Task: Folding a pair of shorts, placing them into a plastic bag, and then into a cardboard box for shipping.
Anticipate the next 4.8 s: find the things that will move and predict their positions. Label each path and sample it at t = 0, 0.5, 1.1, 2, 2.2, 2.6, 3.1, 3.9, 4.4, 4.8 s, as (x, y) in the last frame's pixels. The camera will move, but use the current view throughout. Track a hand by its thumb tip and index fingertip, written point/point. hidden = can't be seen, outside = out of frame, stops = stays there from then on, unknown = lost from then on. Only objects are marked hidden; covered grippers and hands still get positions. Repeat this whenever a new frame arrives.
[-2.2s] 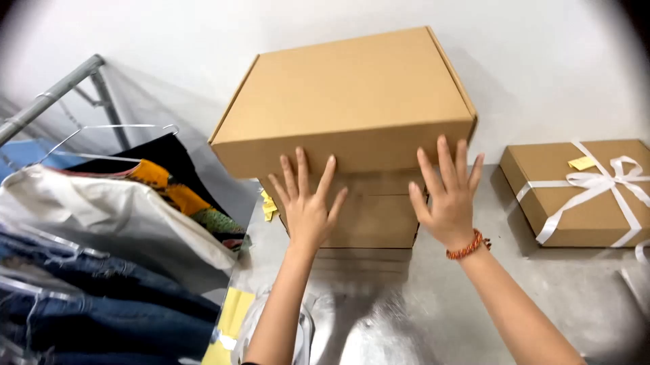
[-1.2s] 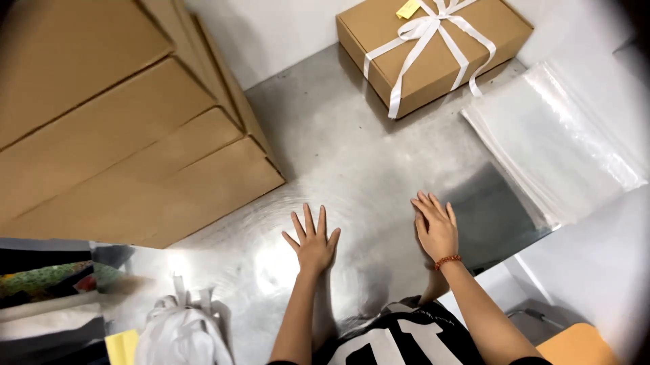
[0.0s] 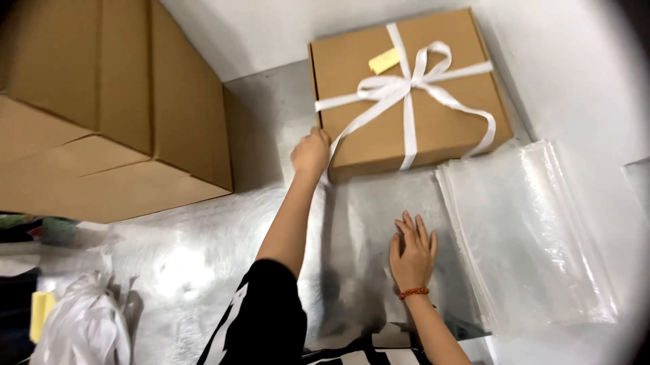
brown cardboard box: (406, 93) (337, 176) (336, 187) (347, 181) stops
yellow paper note: (384, 61) (384, 61) (298, 168) (243, 227) (219, 288) (171, 313) (143, 311) (146, 310) (143, 316) (128, 334)
left hand: (320, 132)/(319, 139) (260, 250)/(259, 255) (294, 189)/(282, 173) (222, 253)/(223, 250) (178, 304)/(173, 307) outside outside/(44, 353) (65, 350)/(79, 345) (68, 347)/(90, 340) outside/(59, 352)
right hand: (396, 235)/(395, 223) (411, 231)/(423, 220) (416, 241)/(440, 225) (396, 254)/(424, 248) (257, 288)/(255, 260) (157, 324)/(159, 307) (102, 342)/(104, 324) (99, 343)/(106, 327) (97, 349)/(106, 335) (107, 357)/(111, 327)

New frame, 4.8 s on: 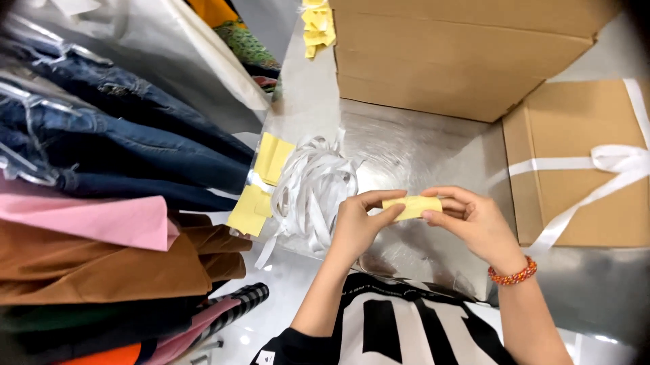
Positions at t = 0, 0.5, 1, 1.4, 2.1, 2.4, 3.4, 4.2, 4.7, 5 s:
white ribbon: (625, 162) (625, 162) (625, 162) (625, 162) (625, 162) (625, 162) (607, 165) (571, 169) (569, 174) (595, 177)
yellow paper note: (411, 207) (407, 210) (349, 178) (315, 88) hidden hidden hidden hidden hidden hidden
left hand: (403, 210)/(403, 191) (392, 220)/(391, 218) (338, 187)/(334, 179) (308, 97)/(307, 90) (330, 87)/(333, 83) (408, 140)/(416, 139) (579, 237)/(578, 211) (402, 298)/(395, 275) (395, 339)/(393, 317) (447, 335)/(448, 320)
right hand: (427, 218)/(425, 192) (418, 211)/(415, 205) (380, 189)/(382, 162) (365, 187)/(363, 178) (377, 188)/(374, 182) (448, 198)/(442, 192) outside (629, 282)/outside (627, 298)/(621, 299) outside

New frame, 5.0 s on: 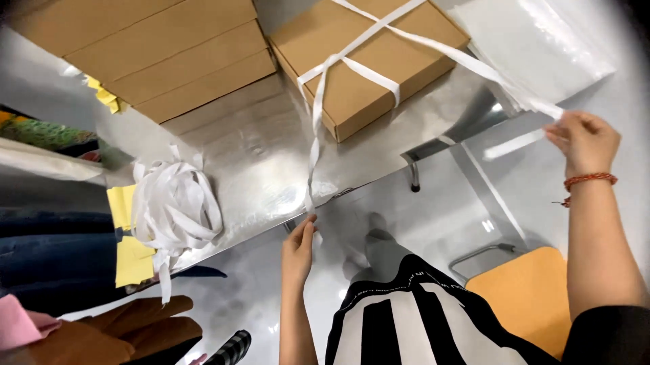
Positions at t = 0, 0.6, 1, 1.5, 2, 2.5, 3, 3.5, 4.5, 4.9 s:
brown cardboard box: (368, 56) (368, 56) (368, 56) (368, 56) (368, 56) (368, 56) (368, 56) (368, 56) (374, 48) (386, 56)
white ribbon: (340, 58) (343, 62) (342, 63) (350, 66) (406, 52) (383, 30) (383, 30) (378, 40) (344, 49) (354, 53)
left hand: (311, 224)/(316, 216) (344, 195)/(346, 187) (338, 196)/(338, 190) (374, 181)/(377, 176) (459, 181)/(468, 181) (458, 158)/(466, 154) (392, 49)/(387, 38) (371, 23)/(375, 30) (309, 187)/(320, 188) (348, 160)/(309, 179)
right hand: (558, 111)/(559, 115) (433, 97)/(434, 95) (369, 93)/(370, 67) (483, 92)/(481, 81) outside (618, 144)/(611, 134) (478, 36)/(476, 26) (458, 31)/(446, 23) (464, 51)/(456, 37) (481, 79)/(483, 71)

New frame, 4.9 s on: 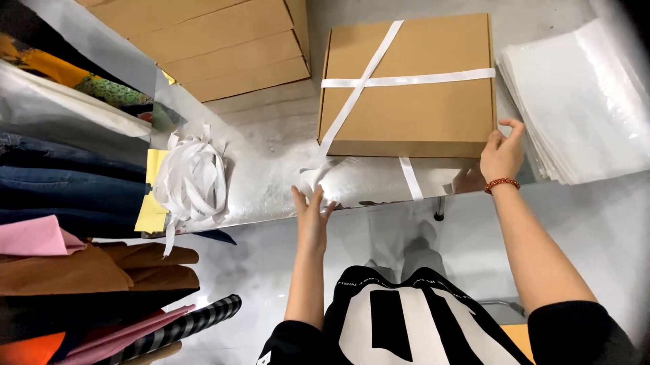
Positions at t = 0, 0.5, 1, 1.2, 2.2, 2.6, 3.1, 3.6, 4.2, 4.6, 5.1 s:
brown cardboard box: (408, 86) (404, 123) (402, 151) (404, 154) (426, 190) (408, 208) (453, 197) (389, 115) (335, 245) stops
white ribbon: (362, 83) (358, 139) (358, 139) (358, 139) (410, 167) (375, 158) (260, 201) (236, 280) (282, 334) (273, 364) outside
left hand: (321, 183)/(292, 189) (377, 202)/(373, 207) (358, 221)/(357, 225) (317, 217)/(318, 221) (403, 190)/(387, 159) (362, 159)/(365, 162) (210, 180)/(209, 176) (200, 290)/(195, 289) (249, 360)/(235, 359) outside outside
right hand: (499, 133)/(502, 124) (503, 173)/(505, 165) (507, 206)/(507, 205) (485, 214)/(467, 220) (509, 173)/(504, 174) (491, 161)/(479, 164) (550, 148)/(530, 153) (459, 127)/(453, 132) (320, 267)/(318, 288) outside outside

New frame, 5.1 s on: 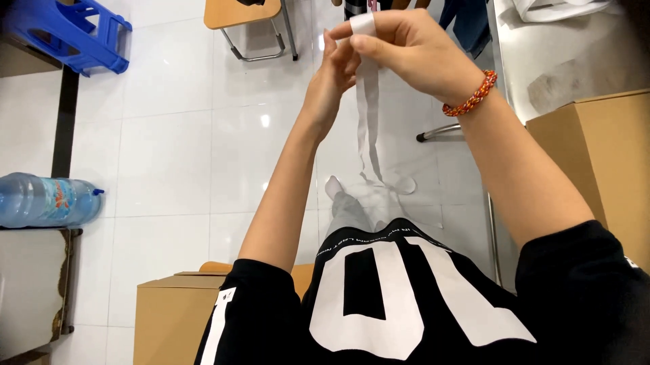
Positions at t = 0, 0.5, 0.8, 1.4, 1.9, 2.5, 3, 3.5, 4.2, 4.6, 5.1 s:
white ribbon: (368, 91) (359, 93) (340, 85) (319, 71) (329, 66) (302, 66) (346, 63) (386, 44) (323, 82) (311, 76) (326, 68)
left hand: (326, 32)/(363, 25) outside/(341, 21) outside (324, 31)/(324, 28) (339, 6)/(356, 19) outside (310, 63)/(362, 60) (386, 99)/(421, 104) outside outside outside
right hand: (353, 40)/(331, 37) outside/(368, 46) outside/(285, 14) outside outside (336, 82)/(336, 117) (322, 22)/(291, 7) outside (342, 70)/(306, 124) (334, 128)/(329, 144) (336, 136)/(326, 145)

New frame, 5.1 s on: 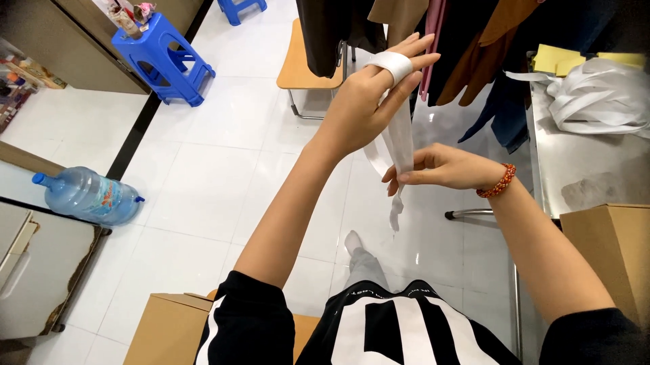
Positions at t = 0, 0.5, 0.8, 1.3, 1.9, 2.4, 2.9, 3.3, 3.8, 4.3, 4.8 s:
white ribbon: (398, 127) (412, 125) (416, 120) (413, 110) (411, 120) (422, 148) (392, 163) (476, 135) (612, 100) (624, 88) (639, 82)
left hand: (418, 78)/(437, 54) (360, 93)/(373, 124) (371, 118)/(443, 132) (399, 125)/(417, 131) (415, 139)/(431, 131) (444, 138)/(468, 135) (377, 99)/(393, 95) (442, 92)/(459, 106) (575, 104)/(565, 101) (574, 92)/(580, 71) (615, 126)/(635, 102)
right hand: (398, 178)/(386, 186) (428, 127)/(408, 134) (409, 85)/(388, 75) (415, 75)/(400, 51) (408, 87)/(390, 68) (434, 105)/(395, 112) (400, 200)/(402, 211) (499, 177)/(495, 164) (645, 135)/(639, 125) (649, 116)/(641, 103) outside

